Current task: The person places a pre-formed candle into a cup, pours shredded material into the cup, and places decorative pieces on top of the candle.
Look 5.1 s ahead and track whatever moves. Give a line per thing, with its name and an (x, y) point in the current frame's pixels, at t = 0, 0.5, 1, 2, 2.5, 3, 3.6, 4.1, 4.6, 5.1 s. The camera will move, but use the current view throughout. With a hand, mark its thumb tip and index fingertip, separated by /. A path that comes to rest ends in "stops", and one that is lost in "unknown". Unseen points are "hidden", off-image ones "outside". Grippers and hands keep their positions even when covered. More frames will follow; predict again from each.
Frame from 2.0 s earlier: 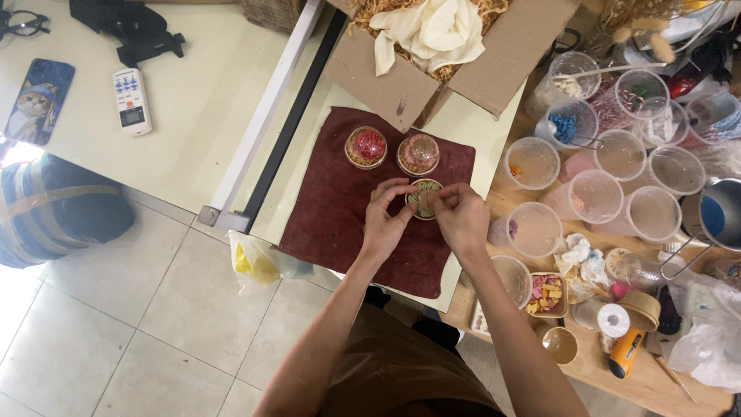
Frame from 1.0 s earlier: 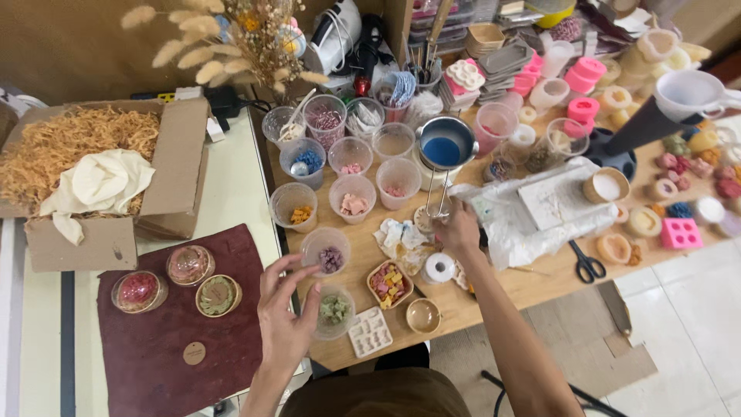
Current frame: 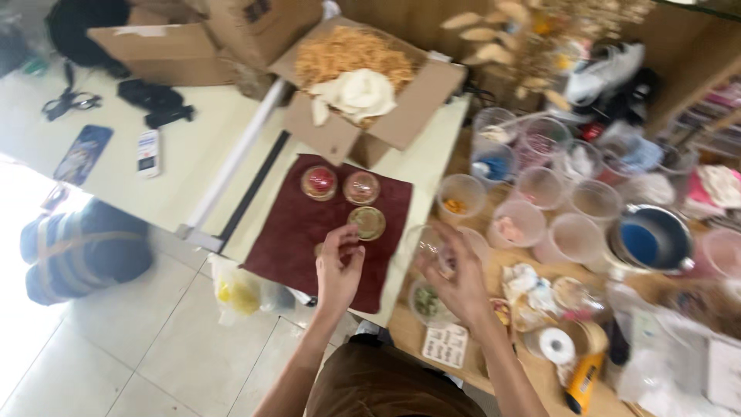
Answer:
paper cup with green candle: (366, 224) (356, 225) (358, 223) (358, 223) (361, 224) (362, 225) (308, 214) (288, 210) stops
clear plastic dome lid: (431, 250) (355, 223) (359, 222) (359, 222) (361, 223) (362, 223) (307, 211) (287, 209) stops
left hand: (362, 250)/(354, 228) (362, 245)/(337, 201) (362, 244)/(340, 200) (363, 247)/(338, 199) (363, 247)/(340, 201) (363, 246)/(343, 199) (314, 232)/(286, 183) (291, 228)/(269, 191) (320, 232)/(315, 196) (506, 380)/(531, 356)
right hand: (425, 264)/(440, 224) (351, 237)/(359, 203) (356, 240)/(359, 202) (356, 242)/(358, 201) (358, 241)/(372, 191) (363, 247)/(383, 200) (324, 233)/(333, 191) (344, 282)/(348, 243) (377, 262)/(378, 258) (551, 358)/(553, 350)

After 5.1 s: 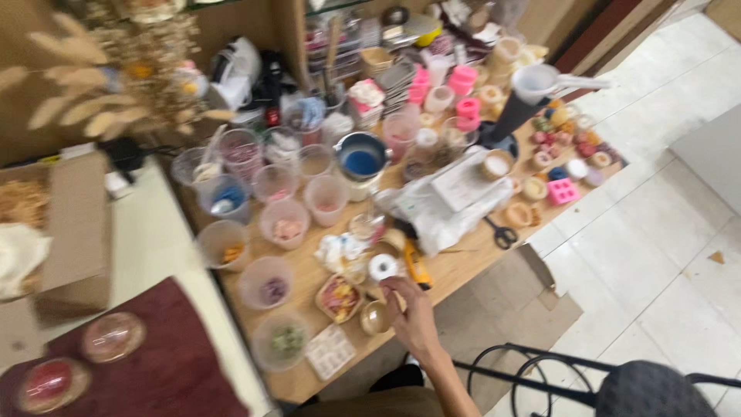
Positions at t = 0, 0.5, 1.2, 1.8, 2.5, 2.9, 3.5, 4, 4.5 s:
kraft paper cup with white bottom: (497, 166) (497, 166) (497, 166) (497, 166) (501, 164) (492, 157) (195, 367) (172, 357) (172, 357)
left hand: (344, 354)/(337, 322) (549, 339)/(543, 312) (518, 374)/(513, 348) (486, 354)/(483, 326) (407, 285)/(400, 281) (368, 366)/(363, 366) (164, 411)/(163, 409) outside/(1, 388) outside
right hand: (388, 290)/(385, 283) (515, 294)/(510, 289) (473, 356)/(474, 346) (449, 385)/(456, 370) (488, 182)/(513, 142) (478, 171)/(491, 154) (198, 391)/(167, 348) (100, 254)/(95, 250) (50, 189)/(47, 178)

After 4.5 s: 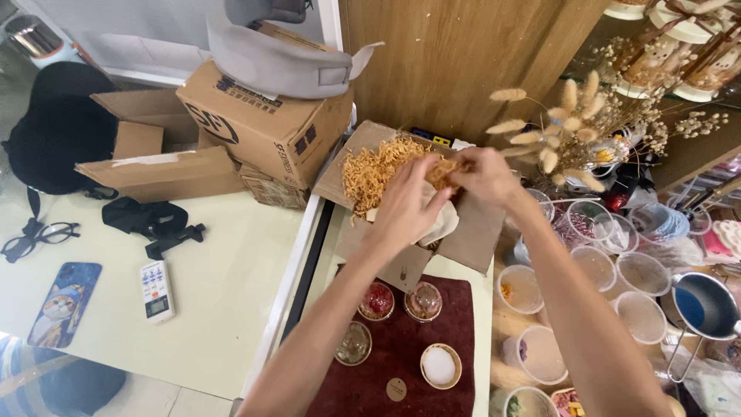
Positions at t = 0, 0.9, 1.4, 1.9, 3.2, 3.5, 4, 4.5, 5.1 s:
clump of shredded paper: (442, 171) (492, 168) (523, 176) (481, 239) hidden hidden (453, 368) (441, 352) (438, 357)
left hand: (448, 193)/(433, 155) (418, 184)/(430, 146) (403, 179)/(403, 166) (430, 219)/(436, 182) (388, 385)/(417, 345) (451, 352)/(454, 345) (471, 396)/(462, 334) (427, 389)/(429, 362) (431, 393)/(434, 364)
right hand: (453, 178)/(450, 166) (506, 168)/(499, 160) (541, 177)/(532, 160) (492, 240)/(477, 217) (404, 389)/(391, 317) (534, 351)/(497, 322) (524, 368)/(503, 354) (449, 395)/(439, 361) (469, 386)/(449, 337)

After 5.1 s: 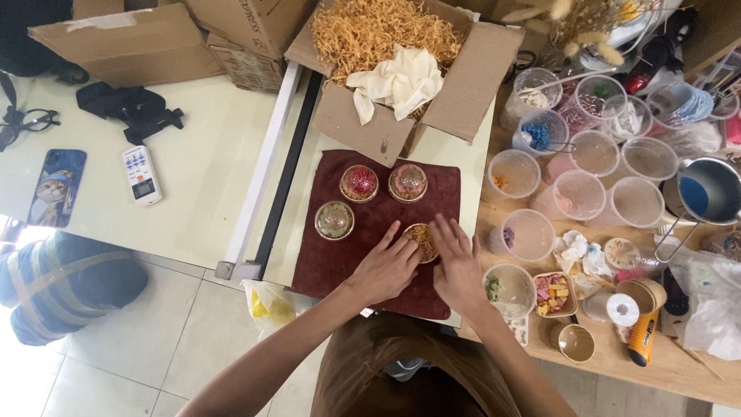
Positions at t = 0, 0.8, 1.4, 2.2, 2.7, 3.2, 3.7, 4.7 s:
kraft paper cup with white bottom: (420, 243) (424, 245) (422, 245) (449, 229) stops
clump of shredded paper: (421, 242) (425, 238) (423, 242) (440, 219) stops
left hand: (412, 274)/(418, 249) (403, 278)/(418, 248) (407, 271)/(419, 245) (507, 299)/(516, 279) outside outside outside outside
right hand: (451, 268)/(433, 222) (436, 289)/(425, 241) (435, 285)/(425, 240) (570, 350)/(569, 321) outside outside outside outside

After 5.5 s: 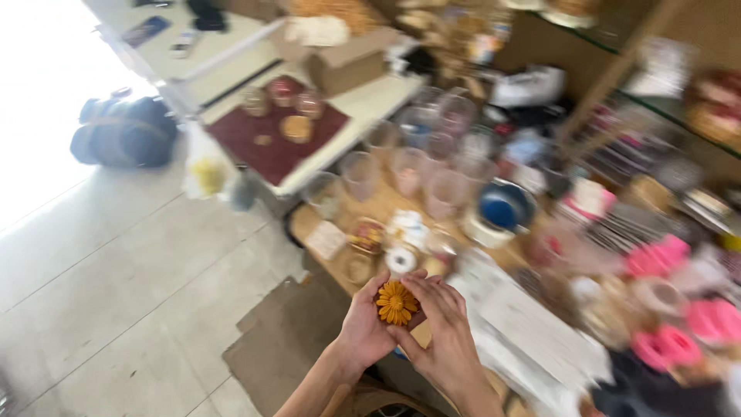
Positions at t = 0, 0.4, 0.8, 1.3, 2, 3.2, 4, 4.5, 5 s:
kraft paper cup with white bottom: (296, 129) (296, 129) (296, 129) (298, 109) (298, 115) (295, 115) (293, 115) (289, 111) (297, 122)
orange flower candle: (396, 302) (237, 224) (254, 164) (297, 117) (286, 100) (294, 112) stops
round kraft paper tag: (263, 140) (263, 140) (263, 140) hidden hidden hidden (253, 120) (263, 118) (274, 116)
left hand: (384, 272)/(421, 272) (220, 206)/(255, 193) (223, 158)/(244, 155) (281, 119)/(283, 110) (288, 117)/(290, 100) (289, 114)/(294, 112) (245, 96)/(256, 95) (273, 101)/(280, 97) (287, 113)/(293, 112)
right hand: (393, 329)/(406, 282) (240, 240)/(230, 198) (251, 175)/(255, 144) (291, 127)/(303, 101) (277, 110)/(297, 87) (285, 117)/(303, 106) (248, 130)/(264, 120) (253, 136)/(265, 136) (279, 127)/(283, 120)

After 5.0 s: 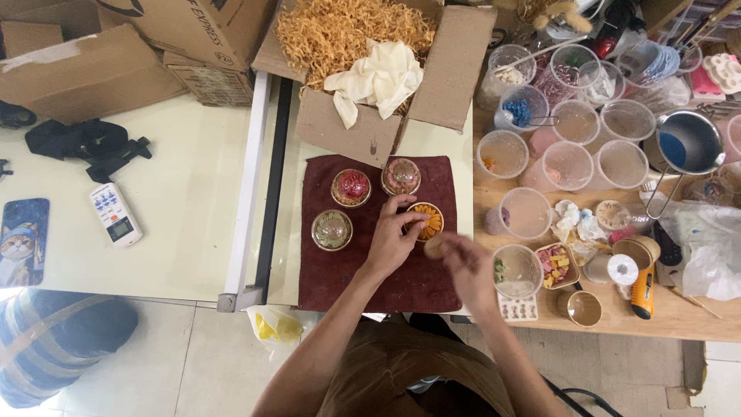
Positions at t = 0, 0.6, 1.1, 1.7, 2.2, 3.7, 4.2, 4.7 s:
kraft paper cup with white bottom: (424, 222) (423, 220) (424, 221) (450, 218) (450, 218) (450, 218) (435, 212) (428, 220)
round kraft paper tag: (434, 247) (429, 224) (430, 225) (449, 217) (449, 217) (449, 217) (449, 217) hidden
clear plastic dome lid: hidden hidden hidden (633, 217) (633, 217) (536, 253) (479, 222) (434, 218)
left hand: (426, 227)/(428, 219) (420, 225)/(426, 214) (415, 224)/(425, 210) (453, 244)/(456, 232) (636, 259)/(627, 238) (592, 322)/(582, 303) (441, 227)/(407, 186) (434, 246)/(406, 189)
right hand: (441, 252)/(434, 239) (438, 219)/(437, 213) (435, 220)/(439, 215) (520, 289)/(518, 286) (676, 341)/(667, 337) (620, 302)/(612, 252) (483, 250)/(498, 208) (431, 242)/(431, 201)

